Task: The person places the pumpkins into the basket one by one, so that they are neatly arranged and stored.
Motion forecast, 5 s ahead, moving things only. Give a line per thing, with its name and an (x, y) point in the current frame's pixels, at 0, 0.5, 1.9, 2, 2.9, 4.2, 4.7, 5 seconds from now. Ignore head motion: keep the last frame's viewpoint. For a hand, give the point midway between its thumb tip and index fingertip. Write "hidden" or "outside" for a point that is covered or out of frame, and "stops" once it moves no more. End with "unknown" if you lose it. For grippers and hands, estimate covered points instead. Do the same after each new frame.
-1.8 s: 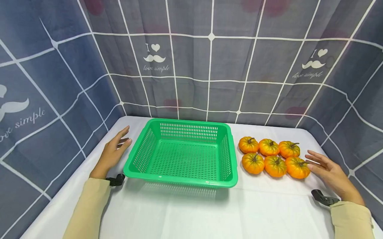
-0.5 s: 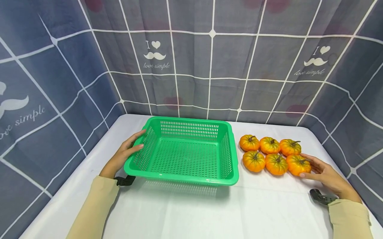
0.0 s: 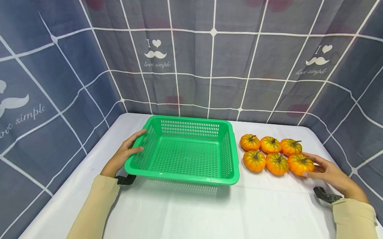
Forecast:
small orange pumpkin: (301, 165) (303, 159) (274, 147) (271, 146) (250, 141) (221, 132) (208, 131) (201, 133)
right hand: (303, 165) (304, 159) (277, 146) (274, 146) (253, 140) (222, 131) (210, 130) (201, 132)

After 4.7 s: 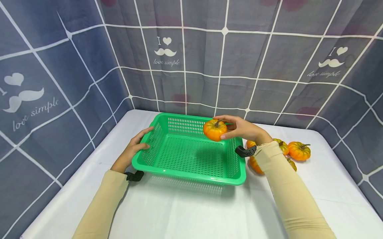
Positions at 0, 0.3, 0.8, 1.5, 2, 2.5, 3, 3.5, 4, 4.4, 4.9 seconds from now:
small orange pumpkin: (215, 130) (208, 132) (200, 136) (187, 137) (181, 139) (176, 139) (172, 139) stops
right hand: (217, 129) (208, 131) (199, 135) (186, 136) (179, 139) (174, 138) (171, 137) (173, 137) (180, 137) (181, 136) (187, 130)

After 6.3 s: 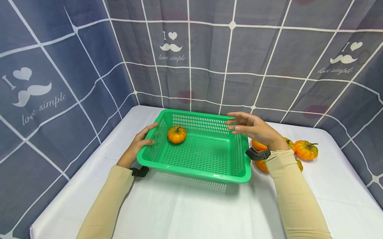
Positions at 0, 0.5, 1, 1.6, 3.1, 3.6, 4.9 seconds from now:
right hand: (231, 123) (240, 127) (251, 132) (266, 136) (303, 153) (302, 159) (296, 163)

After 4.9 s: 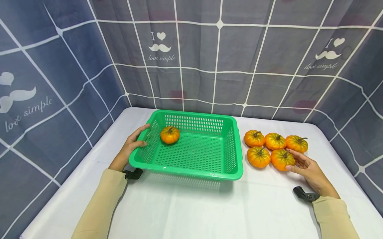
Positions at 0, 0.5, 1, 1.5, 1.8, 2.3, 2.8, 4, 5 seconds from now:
small orange pumpkin: (282, 159) (284, 159) (285, 156) (284, 154) (283, 150) (276, 145) (266, 141) (243, 137) (222, 129)
right hand: (287, 158) (289, 158) (291, 157) (290, 152) (290, 149) (281, 145) (272, 141) (246, 134) (226, 127)

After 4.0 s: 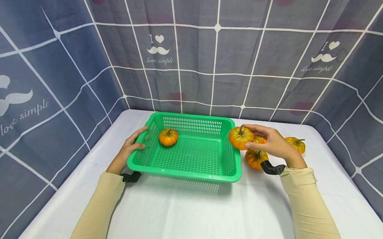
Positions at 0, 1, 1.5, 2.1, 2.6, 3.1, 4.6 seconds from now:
small orange pumpkin: (241, 138) (221, 131) (211, 127) (201, 126) (195, 130) (192, 132) (186, 138)
right hand: (244, 136) (224, 129) (213, 125) (202, 124) (195, 127) (192, 130) (188, 135)

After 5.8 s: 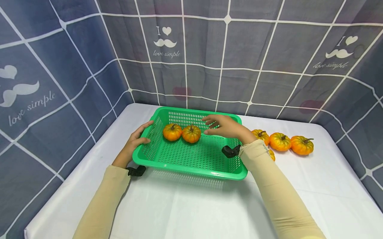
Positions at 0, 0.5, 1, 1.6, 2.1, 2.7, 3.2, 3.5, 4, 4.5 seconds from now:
right hand: (202, 127) (215, 127) (230, 127) (248, 128) (262, 135) (271, 144) (273, 151) (273, 154) (271, 157) (271, 157)

